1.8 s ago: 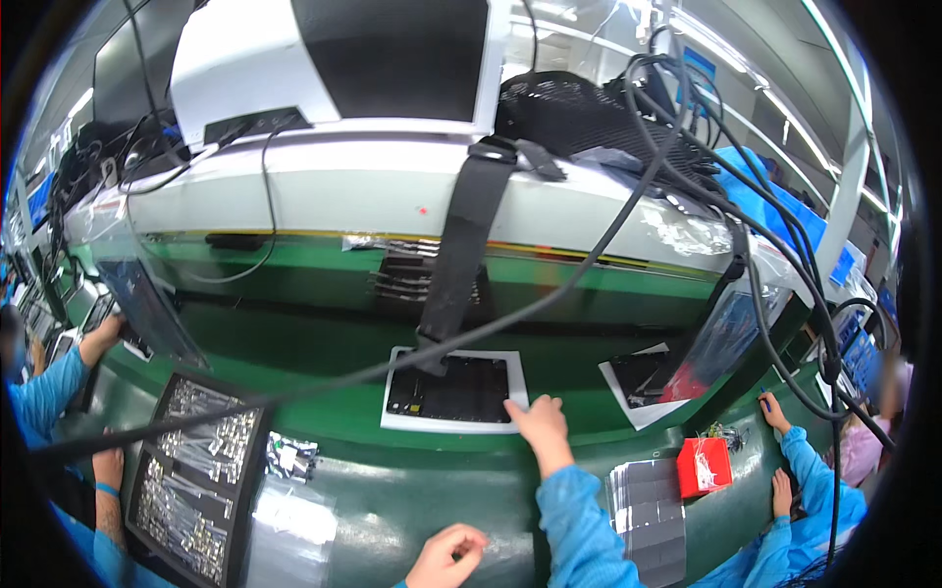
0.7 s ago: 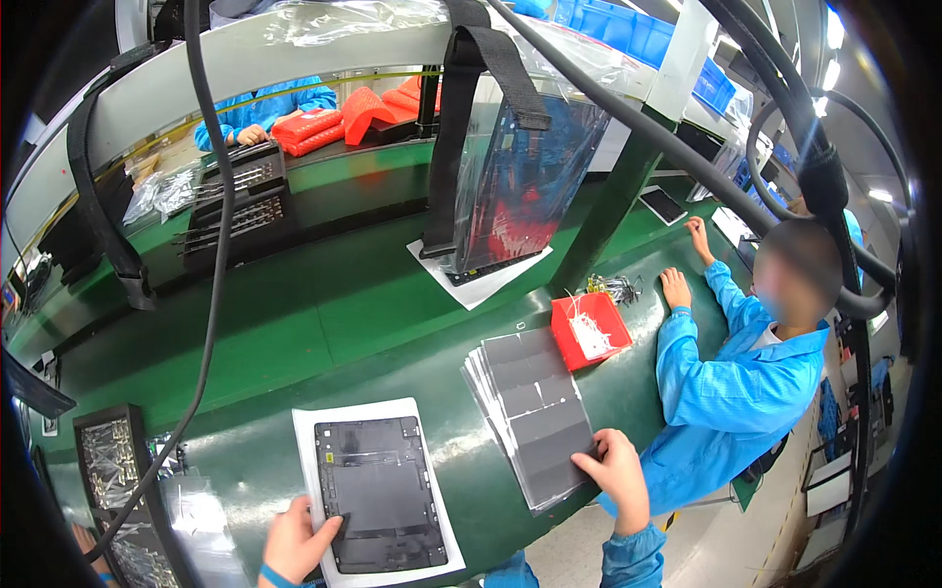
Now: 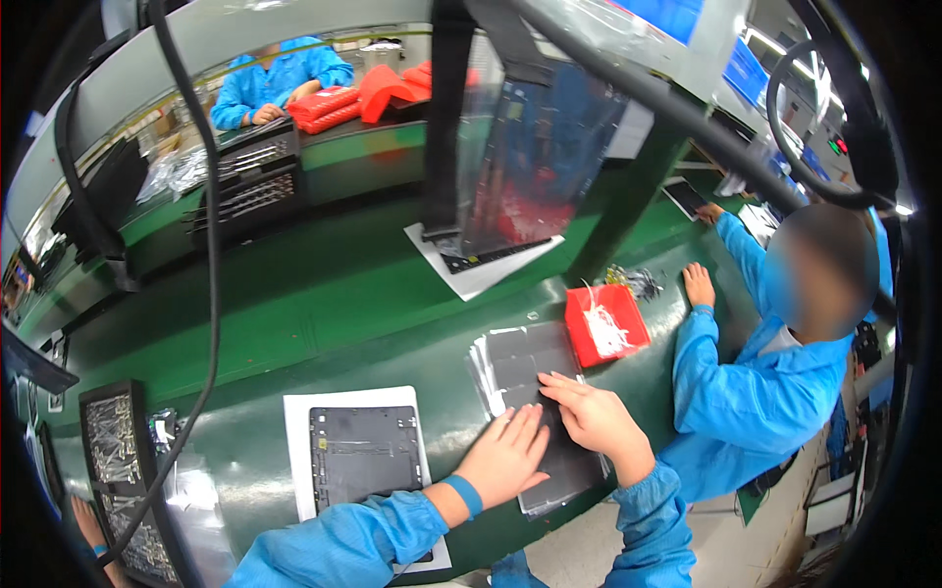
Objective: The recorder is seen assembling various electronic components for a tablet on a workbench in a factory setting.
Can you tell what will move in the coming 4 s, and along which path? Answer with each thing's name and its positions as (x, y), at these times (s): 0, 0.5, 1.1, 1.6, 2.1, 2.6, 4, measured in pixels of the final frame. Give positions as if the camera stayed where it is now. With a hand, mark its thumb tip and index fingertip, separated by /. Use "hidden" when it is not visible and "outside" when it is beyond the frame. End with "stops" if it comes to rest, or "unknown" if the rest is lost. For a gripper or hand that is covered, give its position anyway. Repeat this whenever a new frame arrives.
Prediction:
small black adhesive patch: hidden hidden (379, 492) (390, 441) (394, 446) (395, 446) (394, 431)
left hand: (544, 474)/(542, 427) (532, 522)/(523, 509) (360, 492)/(347, 476) (383, 432)/(370, 424) (385, 437)/(372, 427) (386, 438)/(375, 430) (383, 446)/(382, 398)
right hand: (568, 405)/(547, 392) (567, 416)/(558, 395) (407, 518)/(408, 506) (429, 497)/(403, 466) (430, 500)/(403, 467) (428, 499)/(403, 467) (469, 466)/(474, 432)

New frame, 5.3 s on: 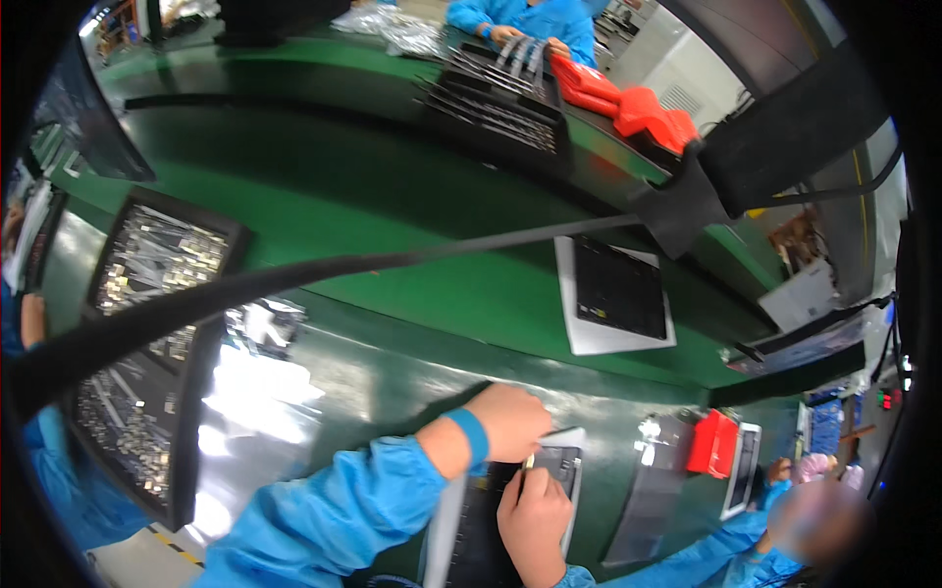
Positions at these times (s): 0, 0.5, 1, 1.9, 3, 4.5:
black tablet back cover on white sheet: (489, 522) (560, 442) (490, 286) (404, 224) stops
black tablet back cover on white sheet: (618, 288) (618, 288) (618, 288) (582, 280) (564, 354) (562, 490)
left hand: (533, 449)/(522, 438) (546, 408)/(558, 393) (441, 230)/(438, 220) (515, 337)/(500, 340) (539, 383)/(533, 356) (634, 528)/(653, 501)
right hand: (513, 477)/(525, 486) (599, 501)/(612, 478) (550, 295)/(544, 283) (629, 315)/(638, 317) (581, 402)/(586, 395) (668, 496)/(666, 468)

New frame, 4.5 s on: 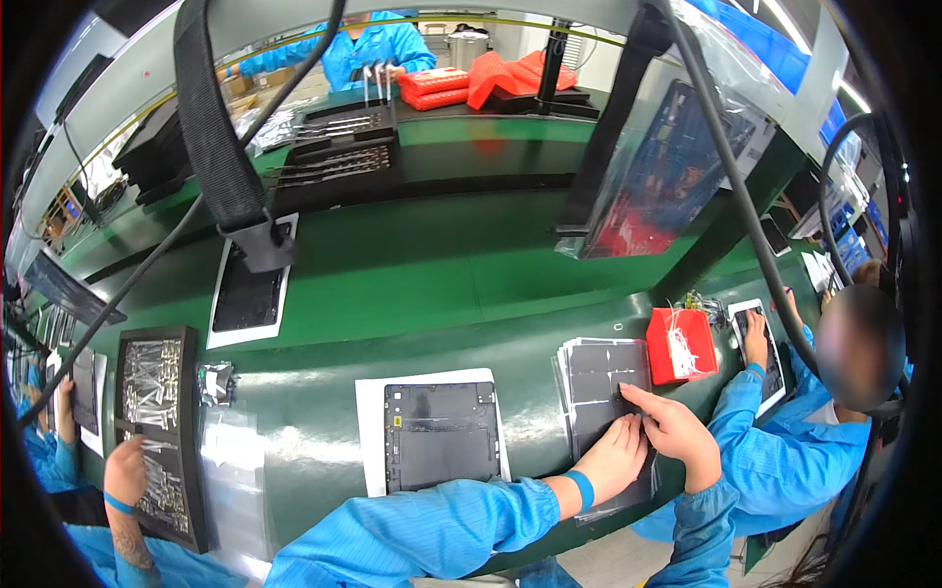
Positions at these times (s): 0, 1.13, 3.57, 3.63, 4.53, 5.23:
small black adhesive patch: hidden (443, 453) (467, 424) (467, 424) (465, 420) (462, 411)
left hand: (631, 465)/(638, 430) (429, 459)/(411, 442) (454, 415)/(433, 412) (454, 415)/(432, 412) (453, 415)/(427, 414) (454, 423)/(452, 387)
right hand: (646, 420)/(626, 391) (487, 482)/(486, 461) (490, 479)/(475, 450) (490, 480)/(476, 450) unknown

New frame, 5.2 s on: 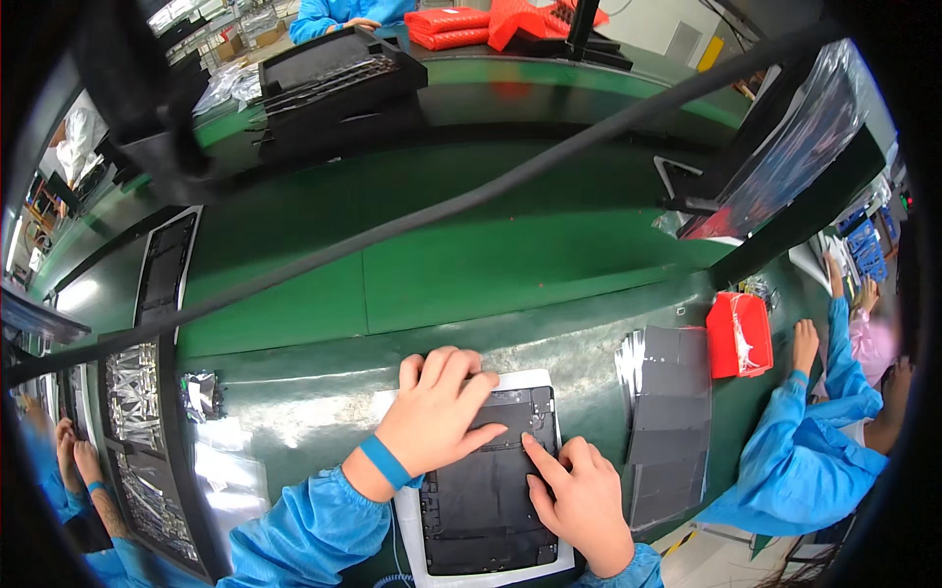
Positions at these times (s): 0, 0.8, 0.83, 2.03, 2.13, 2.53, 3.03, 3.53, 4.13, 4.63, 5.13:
black tablet back cover on white sheet: (487, 482) (487, 482) (487, 482) (487, 482) (487, 482) (486, 481) (407, 217) (294, 236) stops
black tablet back cover on white sheet: (683, 188) (683, 188) (683, 188) (683, 188) (683, 188) (683, 188) (683, 188) (662, 199) (654, 202) (644, 208) (460, 402)
small hand roller with black handle: hidden (580, 459) (565, 456) (554, 454) (597, 472) hidden hidden hidden hidden hidden hidden
left hand: (496, 428)/(494, 387) (501, 431)/(510, 366) (502, 431)/(511, 366) (494, 388)/(485, 369) (501, 393)/(486, 373) (504, 379)/(477, 372) (488, 374)/(479, 374) (504, 394)/(486, 395) (502, 392)/(490, 391) (505, 388)/(495, 388) (478, 356)/(493, 331)
right hand: (533, 481)/(524, 442) (583, 461)/(582, 462) (568, 453)/(568, 451) (547, 447)/(544, 417) (590, 463)/(584, 439) (592, 473)/(596, 444) (532, 220)/(528, 225) (633, 230)/(649, 224) (620, 243)/(633, 230) (625, 254)/(634, 243) (509, 480)/(521, 462)

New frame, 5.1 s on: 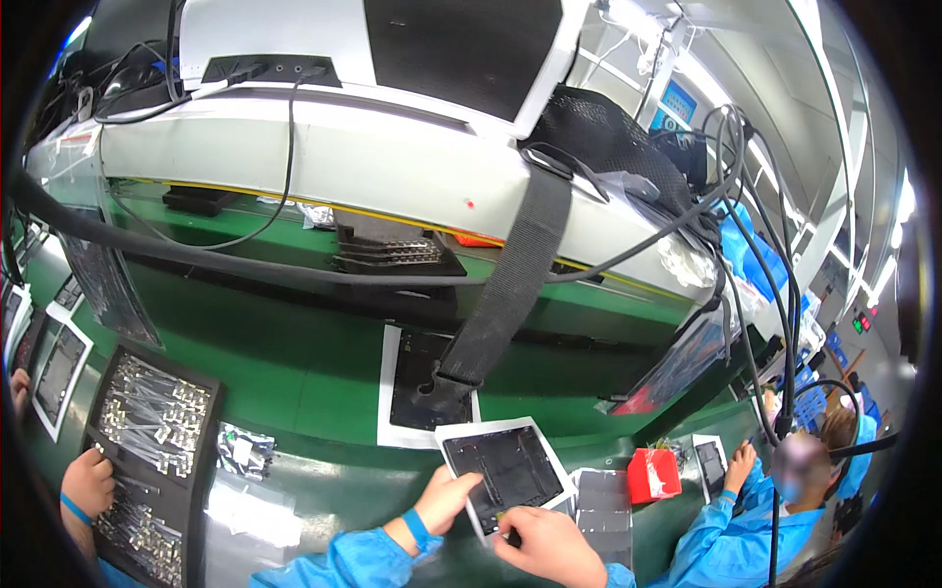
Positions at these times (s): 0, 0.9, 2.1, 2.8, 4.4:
black tablet back cover on white sheet: (505, 473) (501, 545) (492, 542) stops
small black adhesive patch: hidden hidden hidden (519, 567) (506, 512)
left hand: (479, 475)/(488, 462) (495, 506)/(489, 488) (590, 556)/(596, 550) (510, 576)/(504, 564) (496, 512)/(490, 509)
right hand: (503, 541)/(510, 532) outside/(539, 585) (620, 518)/(604, 500) (521, 573)/(522, 573) (518, 561)/(508, 533)

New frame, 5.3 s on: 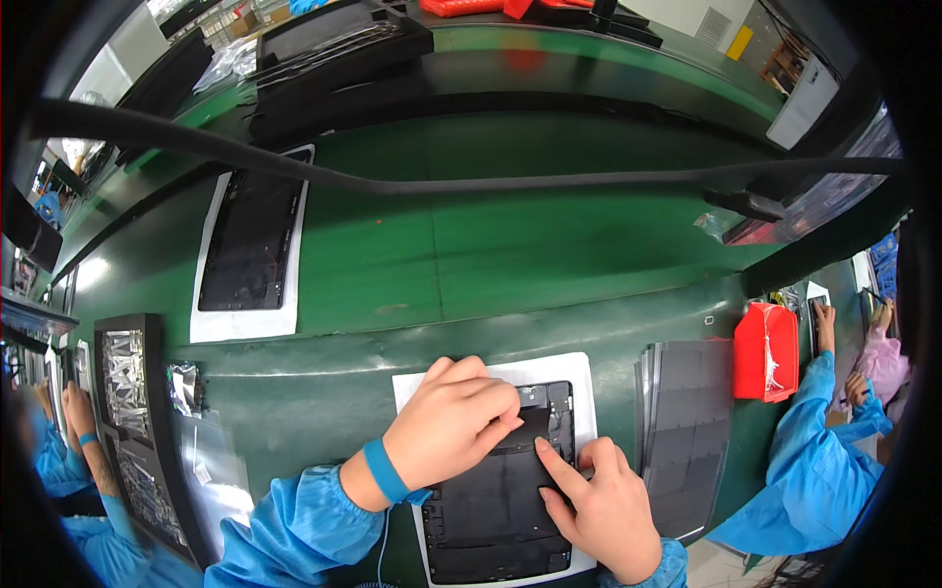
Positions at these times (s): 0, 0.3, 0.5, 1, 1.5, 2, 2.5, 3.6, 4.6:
black tablet back cover on white sheet: (496, 485) (496, 485) (496, 485) (496, 485) (496, 485) (496, 485) (496, 485) (496, 485) (466, 425)
small hand roller with black handle: hidden hidden hidden hidden hidden hidden (601, 486) (500, 403) hidden
left hand: (514, 423)/(501, 422) (515, 431)/(507, 422) (519, 426)/(513, 418) (520, 420)/(517, 411) (503, 428)/(510, 394) (504, 433)/(534, 369) (517, 427)/(545, 365) (469, 341)/(486, 331) (400, 310)/(383, 310)
right hand: (548, 495)/(539, 449) (548, 494)/(541, 448) (548, 492)/(541, 447) (550, 491)/(541, 447) (550, 489)/(543, 445) (537, 462)/(553, 403) (615, 477)/(613, 474) (487, 420)/(501, 425) (595, 419)/(604, 394)

